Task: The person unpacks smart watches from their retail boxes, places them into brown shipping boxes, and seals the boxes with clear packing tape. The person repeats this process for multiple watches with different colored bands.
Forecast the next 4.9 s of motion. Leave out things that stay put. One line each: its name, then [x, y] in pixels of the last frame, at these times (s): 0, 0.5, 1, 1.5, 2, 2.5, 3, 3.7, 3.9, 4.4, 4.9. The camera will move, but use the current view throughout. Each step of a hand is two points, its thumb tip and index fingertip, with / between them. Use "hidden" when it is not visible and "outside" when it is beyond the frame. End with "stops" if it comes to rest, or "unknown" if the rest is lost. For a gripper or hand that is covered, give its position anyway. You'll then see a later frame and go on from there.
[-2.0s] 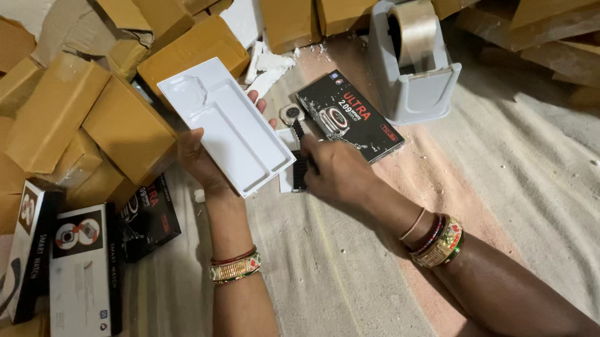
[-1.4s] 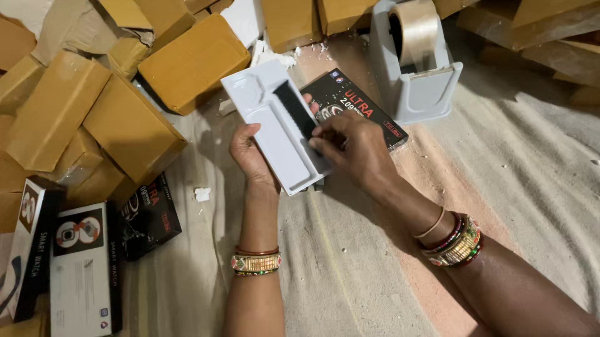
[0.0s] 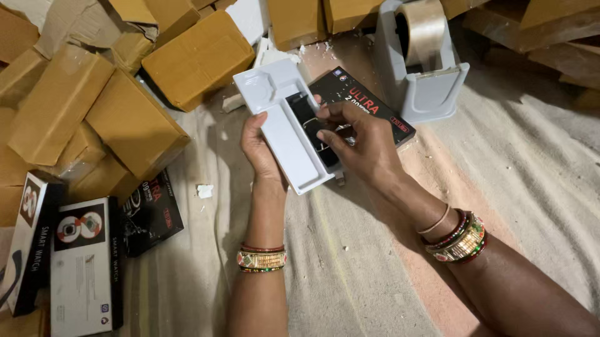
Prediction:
white plastic watch tray: [287, 125] [236, 126] [281, 127] [251, 126] [235, 127] [238, 126] [247, 122] [299, 129] [299, 127] [301, 128] [311, 138]
black ribbed watch strap with buckle: [313, 131] [263, 126] [306, 134] [277, 123] [262, 125] [265, 127] [272, 123] [320, 139] [321, 137] [323, 138] [329, 153]
white charging cable: hidden [328, 146] [320, 110] [263, 141] [248, 145] [250, 144] [257, 142] [302, 154] [302, 152] [303, 153] [308, 161]
smart watch body: [296, 112] [296, 112] [296, 112] [296, 112] [296, 112] [327, 99] [372, 81] [400, 100] [402, 96] [400, 99] [361, 113]
left hand: [260, 116]/[294, 91] [202, 124]/[229, 90] [250, 113]/[287, 88] [212, 117]/[247, 85] [194, 126]/[220, 88] [199, 126]/[237, 87] [210, 120]/[245, 85] [265, 112]/[302, 86] [264, 112]/[302, 86] [265, 111]/[306, 89] [278, 106]/[303, 104]
right hand: [322, 135]/[322, 115] [330, 160]/[341, 164] [335, 131]/[335, 126] [329, 130]/[325, 115] [306, 145]/[287, 109] [294, 152]/[281, 118] [442, 39]/[375, 56] [439, 49]/[374, 68] [452, 46]/[379, 49] [458, 42]/[378, 45] [362, 86]/[354, 98]

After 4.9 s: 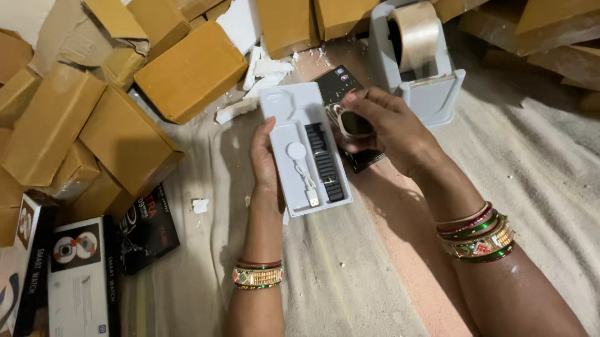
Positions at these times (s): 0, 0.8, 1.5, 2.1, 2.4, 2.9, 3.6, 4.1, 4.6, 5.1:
white plastic watch tray: [306, 149] [329, 157] [327, 156] [231, 141] [202, 141] [200, 140] [240, 137] [279, 138] [257, 137] [268, 153]
black ribbed watch strap with buckle: [324, 163] [345, 179] [345, 181] [254, 142] [224, 132] [224, 132] [265, 134] [308, 140] [283, 134] hidden
white charging cable: [303, 172] [320, 182] [320, 181] [235, 161] [212, 157] [211, 158] [250, 153] hidden hidden hidden
smart watch body: [354, 123] [314, 108] [309, 105] [190, 113] [157, 128] [153, 127] [195, 114] [243, 107] [214, 116] [237, 113]
white paper leaflet: [276, 207] [276, 207] [276, 207] [276, 207] [269, 192] [271, 196] [289, 110] [277, 148] [255, 150] [272, 156]
black Ultra smart watch box lid: [342, 98] [342, 98] [342, 98] [342, 98] [342, 98] [342, 98] [342, 98] [342, 98] [337, 124] [283, 130]
left hand: [270, 118]/[297, 114] [296, 114]/[320, 111] [294, 112]/[316, 113] [167, 129]/[229, 99] [139, 143]/[189, 102] [134, 143]/[189, 100] [177, 131]/[209, 100] [225, 118]/[260, 94] [197, 129]/[235, 96] [220, 127]/[251, 103]
right hand: [354, 96]/[347, 108] [321, 106]/[336, 104] [318, 122]/[329, 113] [280, 179]/[288, 190] [287, 179]/[279, 161] [295, 190]/[288, 170] [327, 100]/[329, 98] [315, 119]/[327, 121] [333, 163]/[357, 100] [302, 156]/[317, 116]

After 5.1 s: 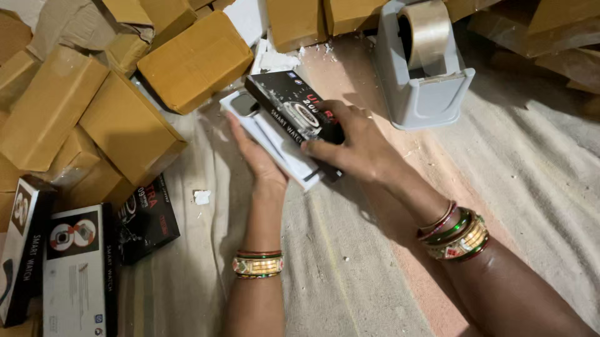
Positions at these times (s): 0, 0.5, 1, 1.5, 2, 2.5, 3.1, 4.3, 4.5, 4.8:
black Ultra smart watch box lid: [298, 118] [292, 123] [297, 130] [329, 138] [330, 113] [423, 60] [421, 59] [473, 31] [463, 36] [417, 60]
brown cardboard shipping box: [132, 128] [132, 128] [132, 128] [132, 128] [136, 113] [270, 121] [279, 144] [325, 142] [328, 140] [323, 143]
left hand: [226, 117]/[258, 94] [243, 115]/[271, 92] [263, 105]/[288, 94] [258, 107]/[270, 106] [162, 125]/[180, 131] [198, 126]/[211, 125] [339, 140]/[323, 94] [280, 85]/[277, 84] [247, 77]/[245, 85] [239, 79]/[241, 84]
right hand: [310, 149]/[325, 109] [303, 163]/[319, 110] [304, 175]/[317, 113] [335, 115]/[332, 109] [348, 96]/[346, 96] [466, 31]/[457, 29] [457, 37]/[445, 30] [404, 70]/[405, 48] [397, 75]/[396, 49] [361, 99]/[371, 75]

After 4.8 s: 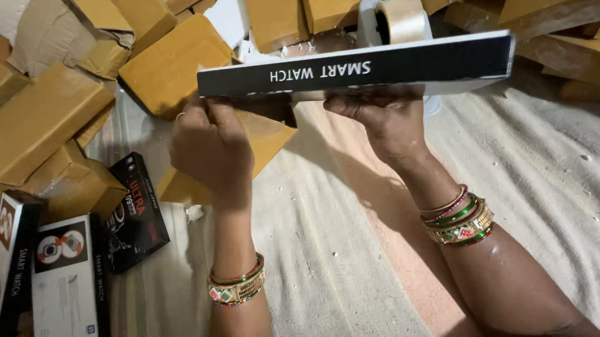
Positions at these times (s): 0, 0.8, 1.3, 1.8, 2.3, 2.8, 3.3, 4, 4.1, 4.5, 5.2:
black Ultra smart watch box lid: [356, 68] [350, 56] [292, 84] [278, 97] [288, 101] [289, 106] [289, 100] [281, 111] [286, 111] [291, 105] hidden
brown cardboard shipping box: [239, 154] [260, 149] [285, 135] [281, 137] [285, 139] [285, 142] [282, 144] [280, 141] [282, 141] [287, 138] [282, 138]
left hand: [212, 89]/[216, 94] [241, 72]/[245, 89] [206, 75]/[241, 95] [255, 85]/[235, 72] [267, 97]/[226, 83] [237, 95]/[224, 89] [224, 114]/[223, 76] [215, 108]/[216, 92] [231, 97]/[243, 98] [255, 105]/[211, 66] [251, 107]/[245, 91]
right hand: [334, 103]/[343, 79] [327, 110]/[344, 60] [331, 108]/[376, 15] [338, 111]/[347, 42] [358, 89]/[360, 48] [369, 91]/[350, 82] [370, 100]/[338, 82] [361, 97]/[333, 88] [354, 95]/[333, 89] [332, 107]/[338, 76] [327, 109]/[326, 94]

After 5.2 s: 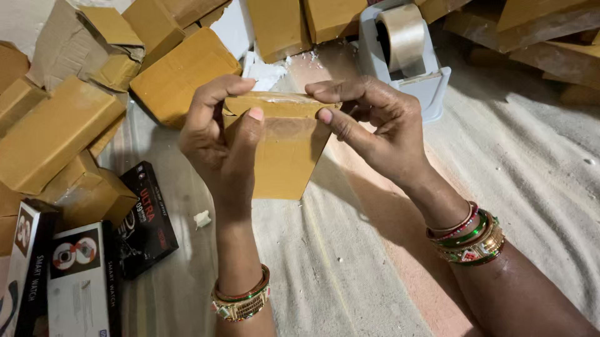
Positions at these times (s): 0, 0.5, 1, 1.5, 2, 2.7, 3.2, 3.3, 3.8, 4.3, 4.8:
brown cardboard shipping box: [281, 145] [278, 142] [285, 104] [299, 112] [301, 109] [300, 111] [303, 110] [300, 107] [345, 109] [356, 111] [338, 125]
strip of clear tape: hidden hidden hidden [413, 62] [413, 61] [418, 86] [432, 94] [430, 101] [361, 111] [363, 117] [352, 121]
left hand: [251, 115]/[246, 100] [274, 114]/[248, 102] [280, 102]/[249, 104] [301, 103]/[278, 93] [303, 97]/[280, 89] [300, 97]/[276, 85] [300, 99]/[276, 87] [298, 97]/[277, 90] [362, 137]/[338, 105] [364, 127]/[351, 111] [323, 110]/[316, 110]
right hand: [326, 116]/[325, 101] [339, 106]/[339, 72] [404, 70]/[430, 76] [427, 63]/[440, 69] [430, 66]/[434, 73] [431, 89]/[426, 94] [440, 103]/[452, 95] [437, 112]/[449, 105] [374, 123]/[375, 114] [381, 107]/[464, 51] [345, 142]/[341, 119]

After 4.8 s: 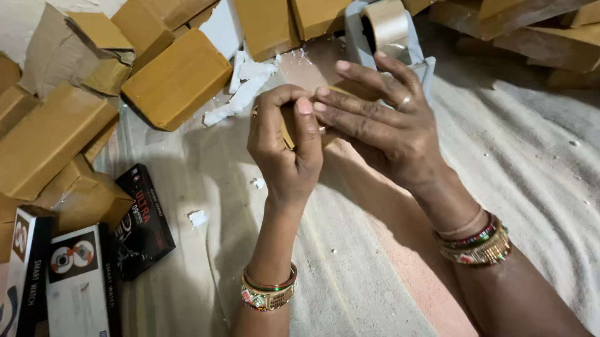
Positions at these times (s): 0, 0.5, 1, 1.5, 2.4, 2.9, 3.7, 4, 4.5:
brown cardboard shipping box: [323, 117] [316, 118] [309, 118] [300, 101] [285, 149] [274, 136] [287, 159] [292, 156] [294, 156]
strip of clear tape: [338, 113] [328, 118] [312, 120] [350, 55] hidden hidden hidden hidden hidden
left hand: [307, 102]/[302, 102] [294, 105]/[282, 96] [301, 138]/[272, 91] [261, 122]/[244, 105] [248, 131]/[244, 138] [152, 145]/[194, 123] [196, 125]/[219, 123] [228, 119]/[237, 119] [241, 130]/[234, 160]
right hand: [331, 133]/[326, 110] [350, 101]/[345, 92] [323, 150]/[314, 115] [363, 87]/[359, 72] [285, 145]/[316, 94] [360, 80]/[323, 85] [291, 152]/[305, 108] [255, 216]/[242, 174] [326, 136]/[344, 107]

